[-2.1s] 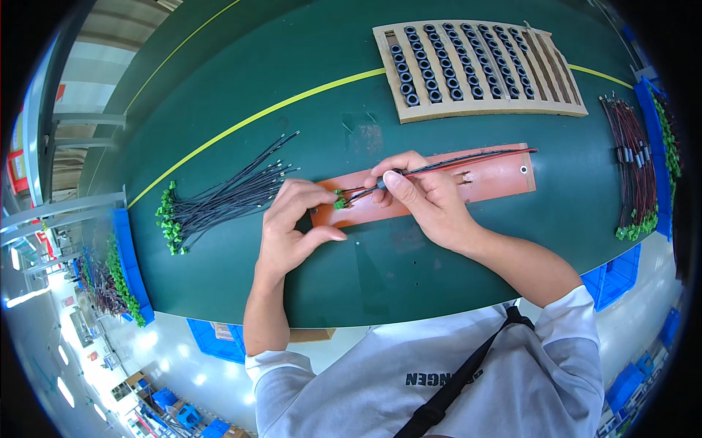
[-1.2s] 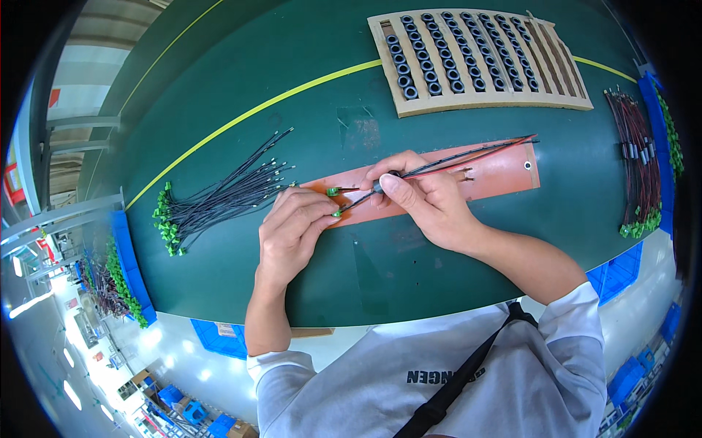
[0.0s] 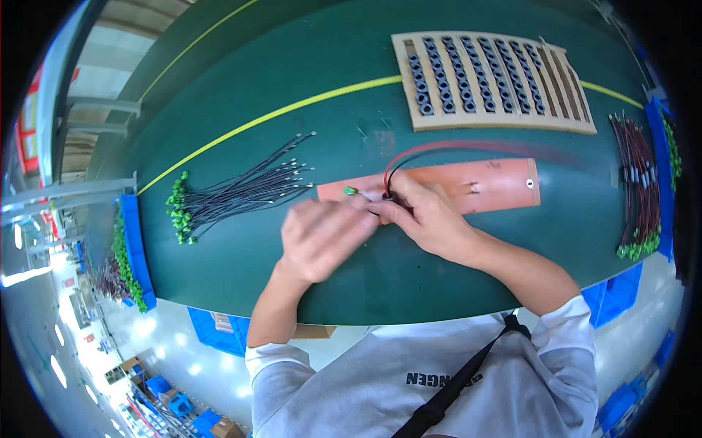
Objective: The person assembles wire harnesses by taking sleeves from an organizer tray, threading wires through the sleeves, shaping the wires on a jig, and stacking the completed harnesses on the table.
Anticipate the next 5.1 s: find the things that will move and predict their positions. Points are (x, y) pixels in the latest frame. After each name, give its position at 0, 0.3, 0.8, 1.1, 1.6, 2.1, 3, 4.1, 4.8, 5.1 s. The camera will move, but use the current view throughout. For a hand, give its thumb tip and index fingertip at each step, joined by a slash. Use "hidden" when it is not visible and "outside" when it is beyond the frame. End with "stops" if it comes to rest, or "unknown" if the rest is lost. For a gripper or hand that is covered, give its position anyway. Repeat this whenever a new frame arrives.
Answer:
red and black wire harness with dark sleeve and green connectors: (388, 197) (353, 170) (378, 173) (379, 181) (384, 200) (394, 200) (367, 202) (367, 194) (434, 181) (424, 182)
left hand: (356, 224)/(369, 214) (371, 209)/(374, 181) (277, 161)/(271, 147) (266, 166)/(260, 155) (330, 194)/(328, 176) (367, 210)/(358, 208) (366, 214)/(357, 215) (361, 194)/(352, 173) (365, 196)/(353, 157) (370, 232)/(358, 208)
right hand: (378, 204)/(378, 192) (391, 206)/(387, 200) (398, 187)/(394, 193) (399, 191)/(398, 192) (385, 172)/(384, 178) (393, 177)/(390, 187) (367, 182)/(363, 188) (381, 188)/(393, 186) (444, 171)/(448, 169) (437, 169)/(439, 175)

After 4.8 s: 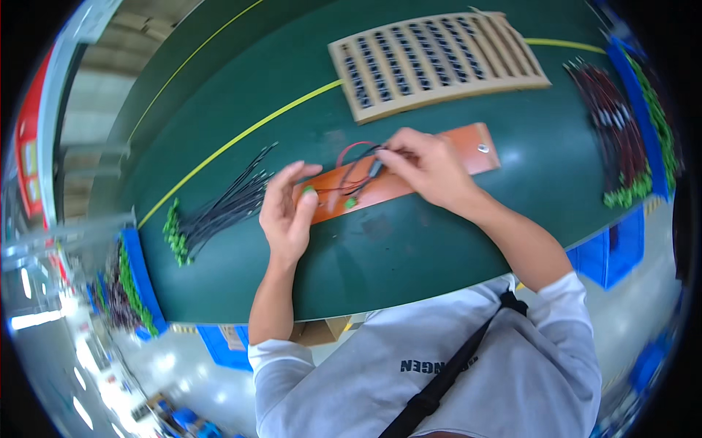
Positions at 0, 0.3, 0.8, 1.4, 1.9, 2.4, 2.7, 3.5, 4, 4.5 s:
red and black wire harness with dark sleeve and green connectors: (375, 168) (367, 172) (356, 182) (357, 181) (372, 167) (389, 165) (393, 171) (393, 169) (394, 173) (394, 174)
left hand: (317, 196)/(298, 165) (329, 228)/(312, 208) (308, 224)/(303, 213) (312, 220)/(306, 205) (321, 224)/(309, 185) (387, 169)/(391, 158) (392, 174)/(392, 170) (393, 175)/(393, 176) stops
right hand: (382, 157)/(387, 154) (375, 156)/(381, 162) (368, 171)/(378, 175) (369, 171)/(381, 170) (404, 147)/(405, 150) (419, 155)/(409, 151) (415, 161)/(410, 155) (421, 158)/(416, 147) (412, 165)/(412, 165) (413, 166)/(414, 167)

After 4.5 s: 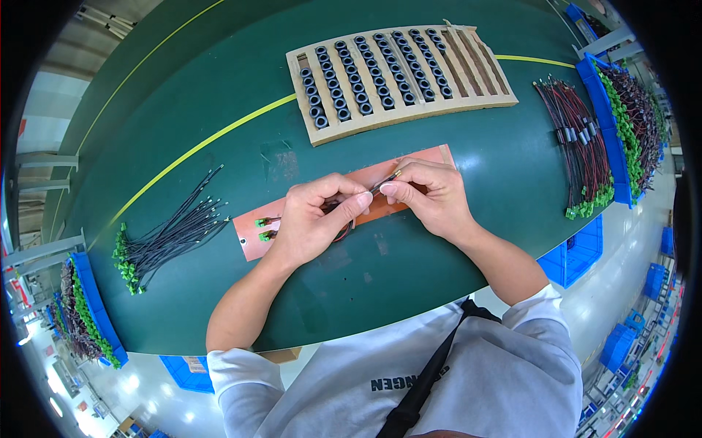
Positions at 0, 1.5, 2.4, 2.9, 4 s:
red and black wire harness with dark sleeve and green connectors: (362, 196) (347, 197) (354, 202) (348, 203) (342, 205)
left hand: (364, 199)/(366, 199) (333, 203)/(329, 195) (338, 224)/(352, 201) (336, 213)/(339, 200) (340, 209)/(331, 188)
right hand: (383, 188)/(384, 189) (392, 181)/(404, 185) (388, 184)/(399, 187) (387, 184)/(398, 186) (391, 190)/(399, 192)

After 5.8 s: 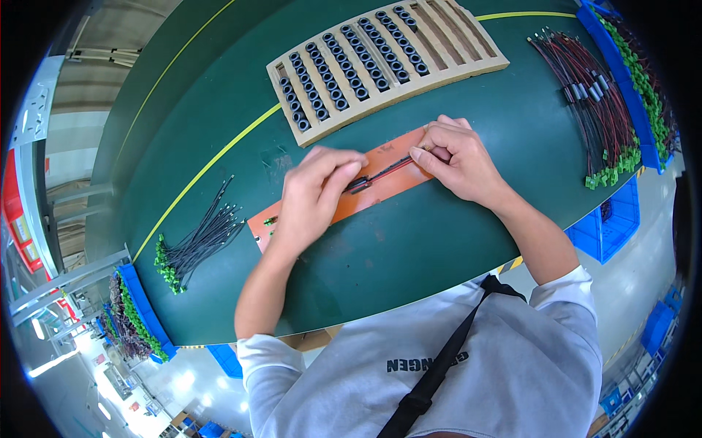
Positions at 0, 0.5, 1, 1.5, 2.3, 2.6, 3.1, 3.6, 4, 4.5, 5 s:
red and black wire harness with dark sleeve and green connectors: (359, 184) (401, 159) (399, 157) (399, 156) (387, 173) (372, 176) (358, 181) (360, 182) (405, 145) stops
left hand: (358, 168)/(360, 160) (397, 165)/(397, 171) (399, 159)/(402, 169) (401, 157)/(402, 168) (399, 169)/(394, 178) (400, 154)/(395, 165) (365, 194)/(356, 173) (365, 190)/(361, 174) (406, 157)/(403, 160) (407, 153)/(403, 162) (404, 153)/(400, 157)
right hand: (415, 154)/(433, 160) (412, 151)/(430, 159) (405, 149)/(421, 142) (402, 150)/(429, 150) (405, 151)/(430, 156) (404, 138)/(429, 146) (408, 142)/(429, 145) (403, 128)/(426, 132) (410, 138)/(434, 141) (405, 138)/(427, 146) (401, 138)/(421, 145)

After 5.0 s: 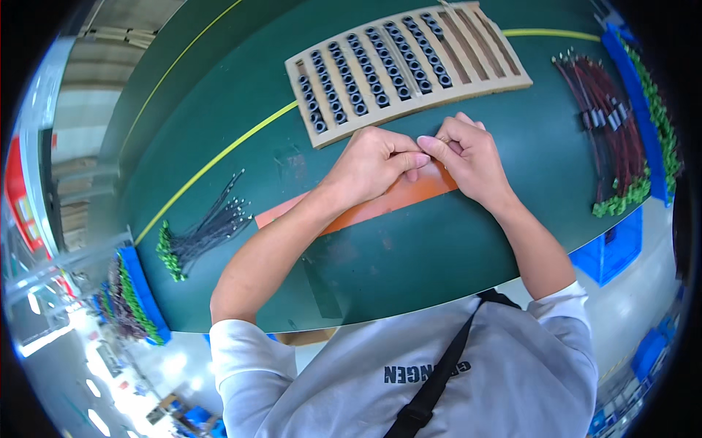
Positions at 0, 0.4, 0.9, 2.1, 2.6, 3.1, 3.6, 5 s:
red and black wire harness with dark sleeve and green connectors: (422, 154) (370, 188) (360, 188) (371, 199) (366, 193) (361, 187) (363, 186) (432, 134)
left hand: (422, 163)/(417, 166) (374, 200)/(367, 178) (373, 197)/(371, 175) (378, 211)/(382, 187) (366, 199)/(352, 180) (352, 189)/(355, 189) (346, 192)/(350, 196) (391, 261)/(398, 245)
right hand: (420, 147)/(440, 156) (427, 139)/(434, 142) (421, 129)/(397, 140) (432, 130)/(409, 145) (376, 212)/(361, 182) (370, 193)/(358, 175) (375, 190)/(367, 175) (440, 98)/(425, 124)

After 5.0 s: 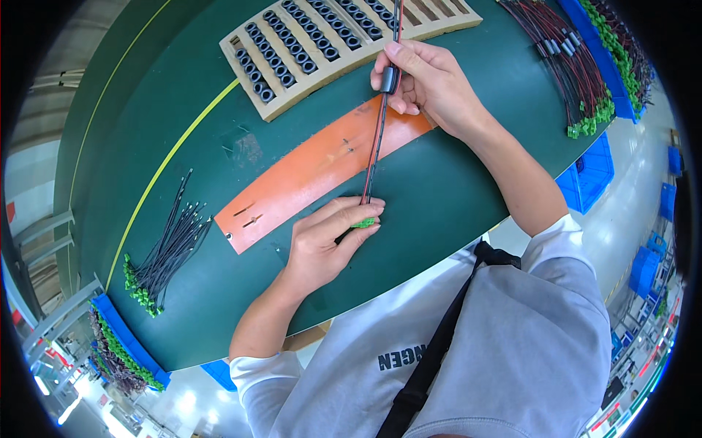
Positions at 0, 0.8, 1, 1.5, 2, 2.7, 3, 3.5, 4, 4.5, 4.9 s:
red and black wire harness with dark sleeve and green connectors: (389, 80) (386, 97) (388, 96) (373, 199) (375, 231) (370, 215) (379, 128) (373, 88) (376, 98) (375, 104) (380, 108)
left hand: (375, 228)/(380, 208) (384, 246)/(390, 230) (386, 246)/(392, 230) (334, 212)/(328, 177) (317, 191)/(340, 186) (315, 193)/(327, 168) (388, 244)/(379, 217) (391, 245)/(397, 228) stops
right hand: (392, 42)/(380, 73) (387, 56)/(370, 85) (388, 55)/(371, 86) (358, 195)/(371, 214) (358, 224)/(371, 240) (357, 200)/(360, 210) (374, 89)/(371, 111) (384, 72)/(366, 74) (385, 89)/(361, 81) (377, 92)/(355, 93) (375, 101)/(357, 97)

